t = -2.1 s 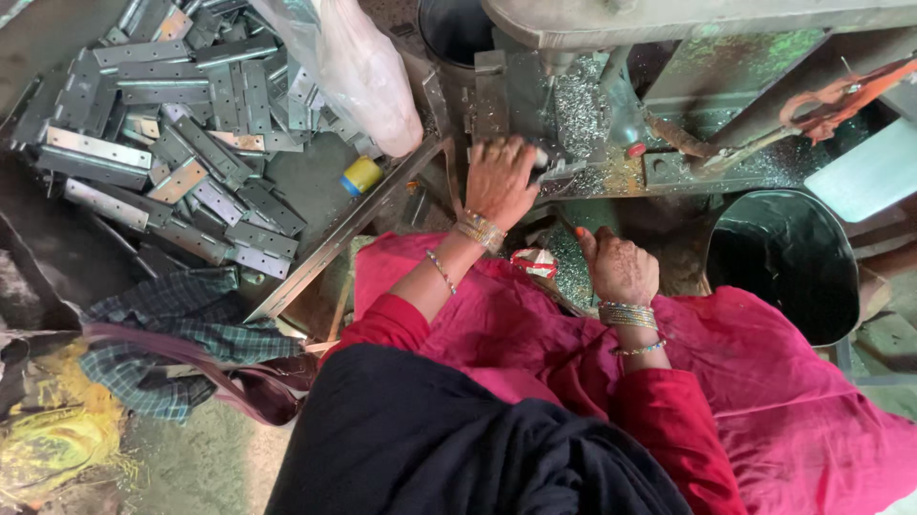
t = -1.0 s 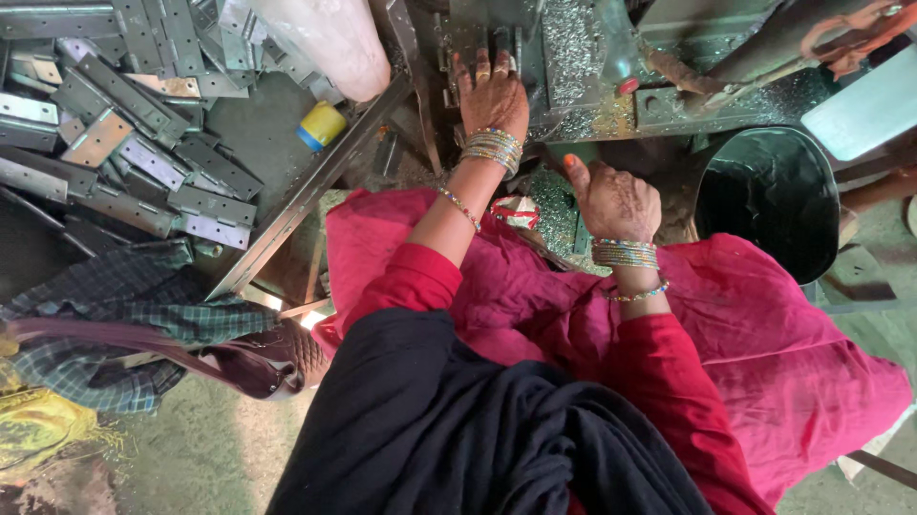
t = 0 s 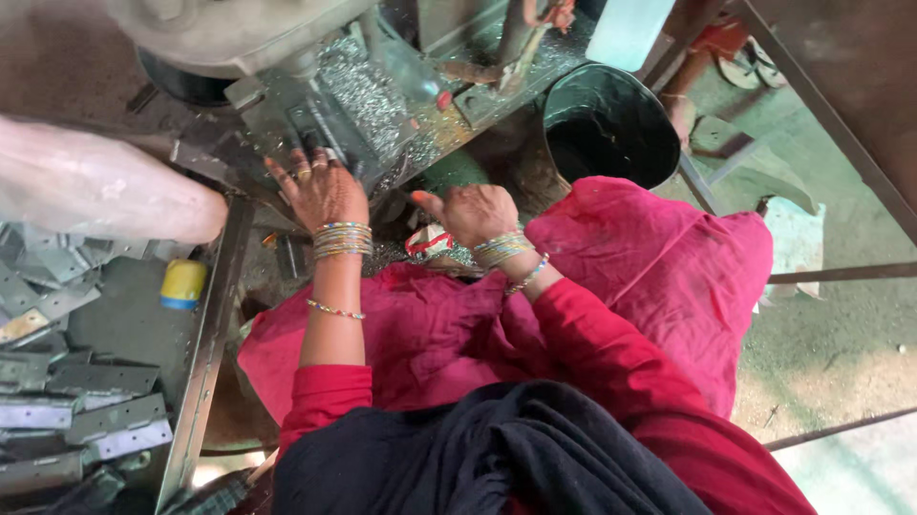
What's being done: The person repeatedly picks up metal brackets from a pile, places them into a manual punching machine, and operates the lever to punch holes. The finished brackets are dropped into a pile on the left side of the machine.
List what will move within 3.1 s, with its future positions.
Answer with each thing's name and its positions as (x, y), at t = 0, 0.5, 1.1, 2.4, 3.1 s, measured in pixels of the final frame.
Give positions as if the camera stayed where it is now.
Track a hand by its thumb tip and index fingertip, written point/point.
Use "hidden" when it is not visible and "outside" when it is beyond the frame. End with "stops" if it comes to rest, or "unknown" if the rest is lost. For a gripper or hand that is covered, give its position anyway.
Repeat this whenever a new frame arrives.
bent metal press lever: (413, 199) (403, 197) (404, 198) (413, 216) (420, 234)
steel hinge bracket: (311, 134) (307, 125) (296, 143) (261, 114) (271, 177)
left hand: (338, 167)/(326, 158) (323, 166)/(316, 156) (345, 174)/(336, 179) (292, 129)/(281, 118) (315, 189)/(292, 158)
right hand: (424, 201)/(460, 218) (415, 202)/(449, 208) (419, 200)/(459, 212) (425, 219)/(462, 225) (437, 244)/(464, 233)

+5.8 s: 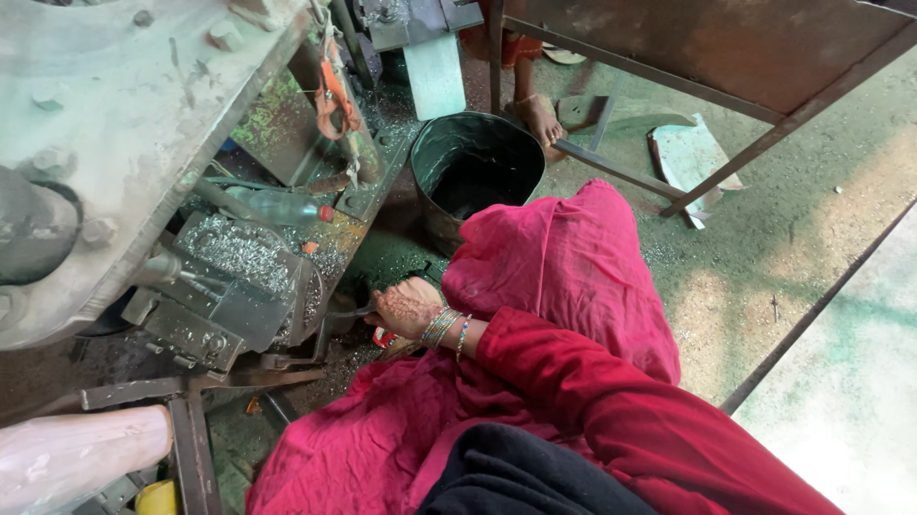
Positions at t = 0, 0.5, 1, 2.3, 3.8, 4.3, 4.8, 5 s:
bent metal press lever: (358, 310) (358, 307) (354, 301) (335, 318) (300, 316) (297, 319) (306, 323) (321, 323)
steel hinge bracket: hidden hidden hidden (200, 319) (184, 316) (164, 309) (154, 301) (142, 302)
right hand: (368, 321)/(390, 305) (367, 316)/(387, 303) (362, 313)/(382, 301) (342, 323)/(372, 300) (311, 309)/(360, 297) (320, 312)/(367, 301) (324, 317)/(366, 303) (329, 317)/(376, 305)

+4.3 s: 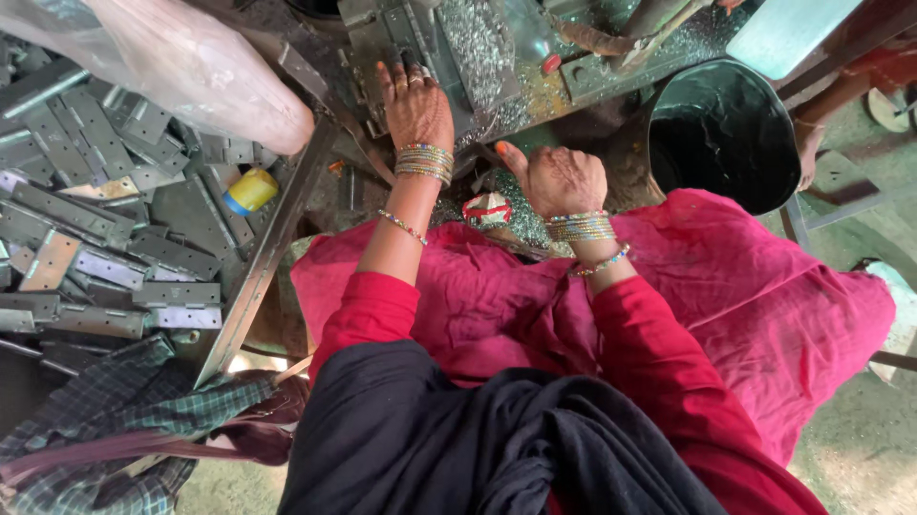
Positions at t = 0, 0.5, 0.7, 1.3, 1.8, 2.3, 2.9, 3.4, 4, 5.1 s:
bent metal press lever: (490, 153) (495, 164) (503, 175) (509, 179) (506, 176) (516, 181) (511, 167) (509, 162) (511, 174) (523, 179)
steel hinge bracket: (408, 46) (400, 30) (392, 24) (390, 15) (429, 125) (417, 92) (416, 73) (408, 67) (415, 50) (448, 56)
left hand: (434, 85)/(421, 69) (420, 68)/(412, 64) (409, 58)/(404, 53) (407, 58)/(402, 36) (457, 151)/(449, 128) (447, 110)/(435, 92) (453, 111)/(432, 78) (435, 104)/(423, 90) (422, 83)/(414, 64) (417, 105)/(420, 76)
right hand: (516, 165)/(550, 192) (518, 173)/(549, 193) (517, 177)/(553, 202) (526, 177)/(554, 202) (523, 182)/(549, 195) (530, 182)/(554, 198) (526, 167)/(558, 190) (520, 167)/(552, 185) (520, 170)/(556, 195) (534, 191)/(559, 225)

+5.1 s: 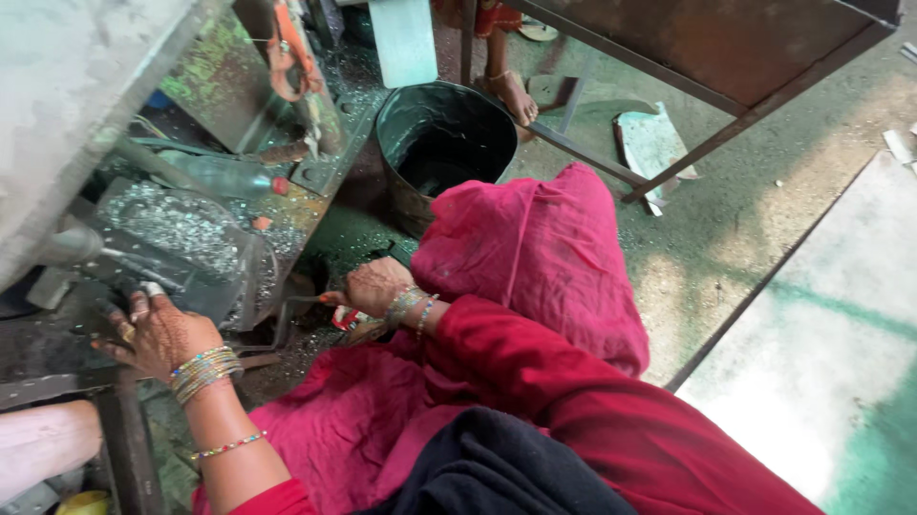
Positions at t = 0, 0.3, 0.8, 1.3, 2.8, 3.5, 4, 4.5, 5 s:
bent metal press lever: (308, 299) (308, 294) (308, 296) (285, 317) (282, 313) (295, 304) (294, 308) (295, 306) (300, 295)
steel hinge bracket: (143, 275) (151, 268) (149, 263) (81, 299) (89, 276) stops
steel hinge bracket: hidden hidden hidden hidden hidden outside outside outside (144, 302)
left hand: (172, 313)/(154, 290) (175, 305)/(170, 289) (174, 301)/(165, 288) (129, 294)/(121, 288) (137, 429)/(95, 426) outside outside outside (185, 300)/(148, 292)
right hand: (323, 301)/(372, 303) (328, 294)/(373, 302) (314, 299)/(336, 273) (293, 318)/(325, 298) (302, 309)/(330, 292) (313, 308)/(339, 288) (311, 313)/(334, 293) (312, 310)/(338, 289) (316, 304)/(339, 282)

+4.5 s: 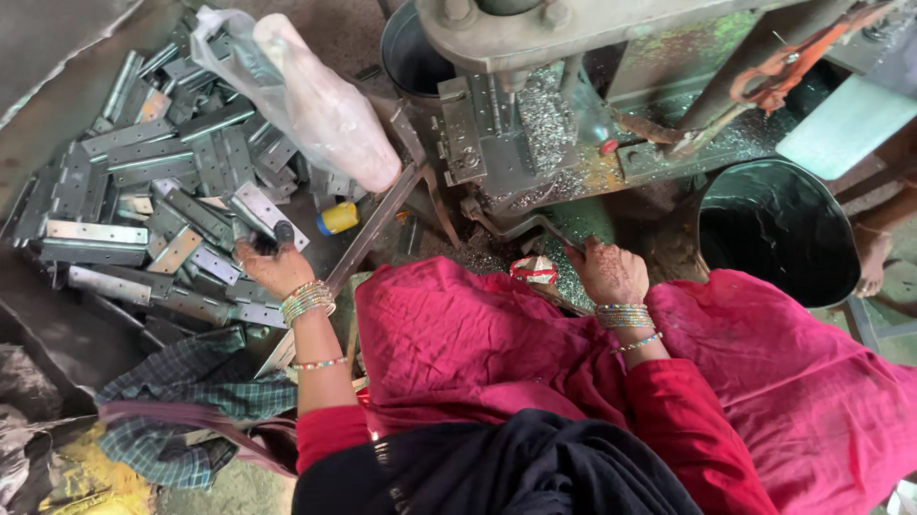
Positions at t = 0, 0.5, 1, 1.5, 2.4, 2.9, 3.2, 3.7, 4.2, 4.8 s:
bent metal press lever: (559, 236) (569, 232) (555, 211) (554, 211) (556, 219) (563, 221) (559, 216) (567, 217) (568, 223) (564, 229)
steel hinge bracket: (266, 216) (493, 147) (512, 139) (503, 133) (499, 122) (497, 104) (502, 94) (501, 72) (519, 158) (492, 138)
left hand: (288, 220)/(254, 218) (509, 167)/(498, 143) (528, 185)/(513, 152) (510, 171)/(503, 166) (507, 168)/(495, 156) (506, 149)/(500, 135) (501, 136)/(499, 125) (501, 123)/(498, 105) (525, 197)/(518, 172) (513, 184)/(496, 153)
right hand: (568, 250)/(594, 254) (574, 249)/(600, 251) (573, 219)/(602, 241) (574, 215)/(603, 241) (573, 225)/(602, 255) (578, 222)/(604, 250) (576, 220)/(599, 247) (581, 226)/(606, 246) stops

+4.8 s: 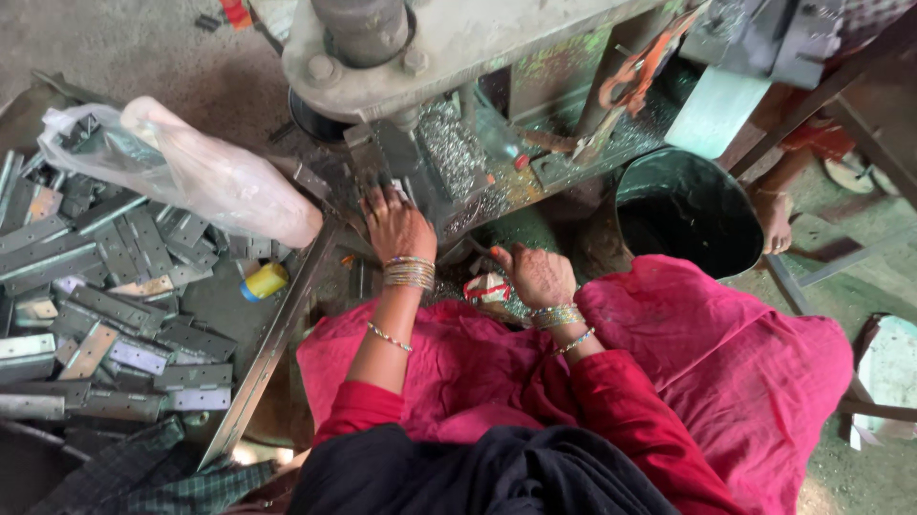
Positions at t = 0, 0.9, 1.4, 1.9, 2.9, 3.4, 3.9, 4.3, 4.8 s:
bent metal press lever: (484, 252) (492, 265) (489, 259) (486, 261) (497, 272) stops
steel hinge bracket: (391, 183) (404, 201) (395, 173) (385, 159) stops
steel hinge bracket: hidden hidden hidden hidden hidden hidden hidden (141, 326) (152, 303)
copper-tinted hinge bracket: (89, 352) (89, 352) (89, 352) (89, 352) (89, 352) (69, 334) (85, 343) (121, 304) hidden
left hand: (429, 217)/(405, 191) (429, 224)/(419, 212) (426, 201)/(415, 189) (415, 186)/(408, 177) (257, 333)/(229, 323) (165, 309)/(77, 318) (182, 329)/(95, 341) (187, 341)/(134, 321) (189, 336)/(160, 323)
right hand: (495, 250)/(515, 261) (502, 266)/(531, 282) (504, 264)/(534, 283) (499, 269)/(529, 286) (497, 286)/(526, 279) stops

